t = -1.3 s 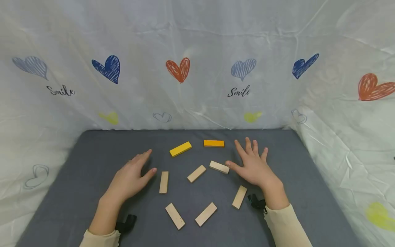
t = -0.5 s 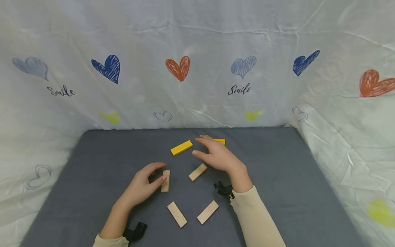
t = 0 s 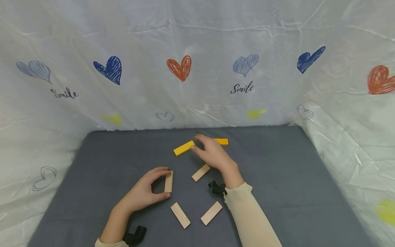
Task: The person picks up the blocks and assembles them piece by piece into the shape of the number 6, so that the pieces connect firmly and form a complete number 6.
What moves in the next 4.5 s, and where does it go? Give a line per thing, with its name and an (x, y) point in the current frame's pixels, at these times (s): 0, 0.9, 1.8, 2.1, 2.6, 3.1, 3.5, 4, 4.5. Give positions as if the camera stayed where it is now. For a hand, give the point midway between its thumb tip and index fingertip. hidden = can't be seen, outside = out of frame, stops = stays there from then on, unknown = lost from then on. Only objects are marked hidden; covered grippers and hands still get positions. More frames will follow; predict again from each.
natural wooden block: (169, 182) (170, 180) (174, 172) stops
left hand: (170, 183) (168, 185) (173, 176) stops
right hand: (191, 143) (184, 147) stops

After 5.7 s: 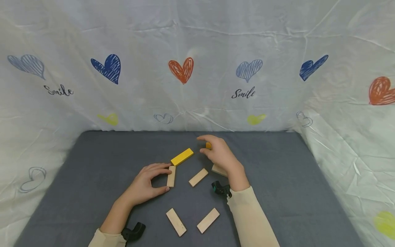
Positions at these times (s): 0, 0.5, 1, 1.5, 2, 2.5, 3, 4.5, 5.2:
orange block: (209, 145) (209, 145) (217, 146) (217, 145) (217, 145) (216, 145) (215, 145) (203, 146) (202, 147)
right hand: (197, 145) (207, 142) (215, 143) (218, 143) (218, 144) (218, 144) (216, 143) (204, 144) (204, 146)

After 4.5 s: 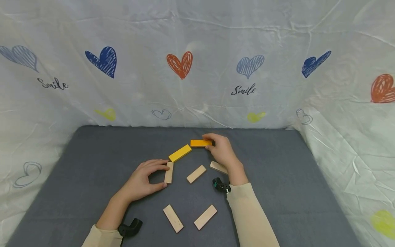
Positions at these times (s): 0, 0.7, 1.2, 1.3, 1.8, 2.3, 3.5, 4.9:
right hand: (203, 141) (202, 143) (202, 145) (202, 145) (201, 143) (201, 145) (197, 169) (196, 165)

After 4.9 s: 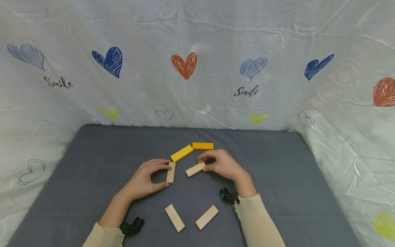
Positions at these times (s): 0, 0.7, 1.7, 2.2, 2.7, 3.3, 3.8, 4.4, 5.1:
natural wooden block: (196, 169) (189, 169) (185, 167) stops
right hand: (198, 165) (192, 164) (189, 164) (188, 164) (190, 163) (202, 161) (212, 165) (218, 166) (213, 166)

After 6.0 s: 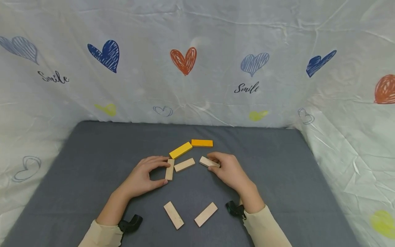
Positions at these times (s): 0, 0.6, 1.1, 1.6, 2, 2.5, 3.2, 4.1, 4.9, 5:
right hand: (206, 162) (201, 163) (201, 163) (201, 163) (202, 162) (212, 165) (225, 176) (232, 191) (237, 198) (237, 198)

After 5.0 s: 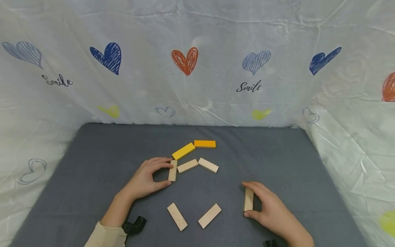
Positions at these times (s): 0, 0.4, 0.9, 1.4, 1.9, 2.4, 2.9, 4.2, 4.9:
natural wooden block: (249, 200) (245, 197) (240, 192) (233, 188) (223, 185) (218, 183) stops
right hand: (241, 199) (239, 196) (234, 191) (226, 186) (217, 183) (212, 183) (210, 183) (218, 192) (211, 213)

